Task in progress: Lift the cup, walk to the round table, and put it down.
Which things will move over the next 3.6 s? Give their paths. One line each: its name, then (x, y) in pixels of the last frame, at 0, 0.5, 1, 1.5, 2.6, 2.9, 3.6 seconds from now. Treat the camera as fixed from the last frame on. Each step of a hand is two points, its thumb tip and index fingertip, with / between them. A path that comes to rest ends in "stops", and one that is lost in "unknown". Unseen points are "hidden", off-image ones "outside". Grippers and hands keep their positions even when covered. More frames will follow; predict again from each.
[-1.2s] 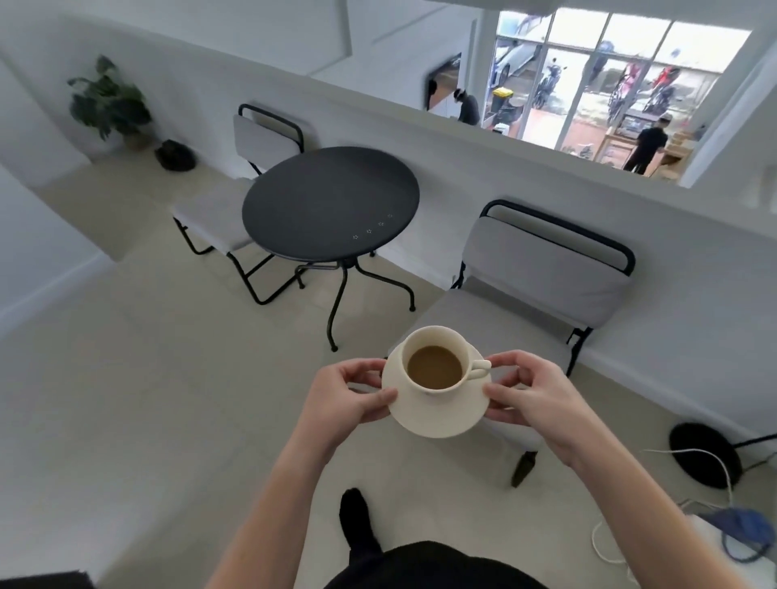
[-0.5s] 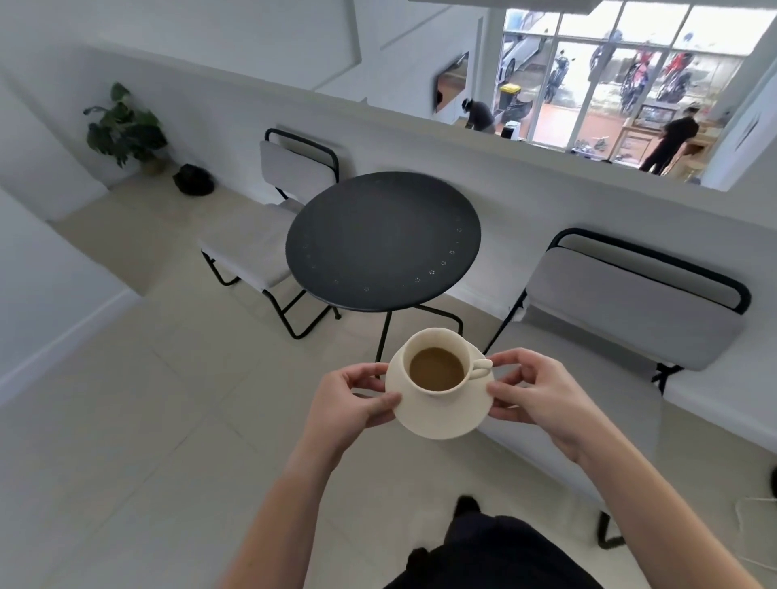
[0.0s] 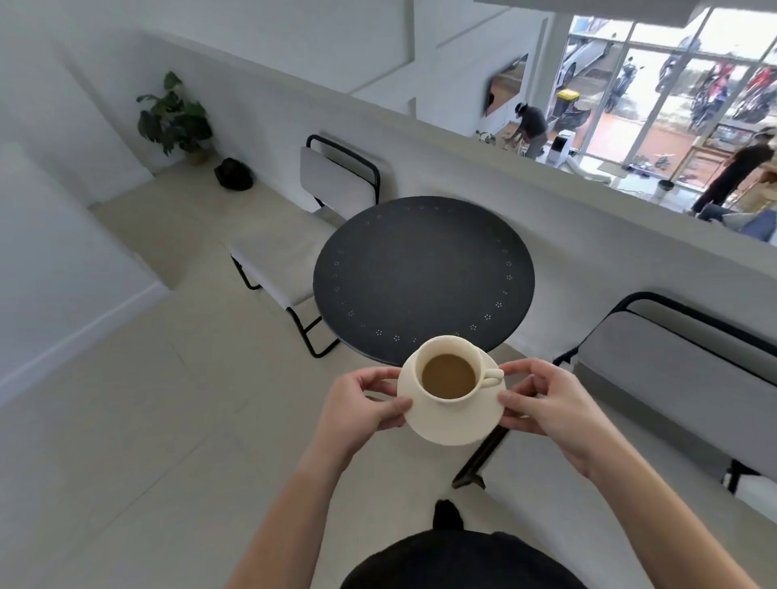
cream coffee cup with saucer: (450, 389) (423, 300) (394, 244) (404, 234) (418, 255) stops
left hand: (411, 401)/(407, 376) (390, 308)/(390, 292) (367, 245)/(369, 233) (382, 234)/(384, 224) (395, 257)/(400, 250) stops
right hand: (501, 399)/(496, 378) (461, 307)/(459, 293) (422, 255)/(424, 244) (430, 241)/(433, 230) (436, 260)/(439, 253) (437, 262)/(441, 257) (439, 260)/(445, 259)

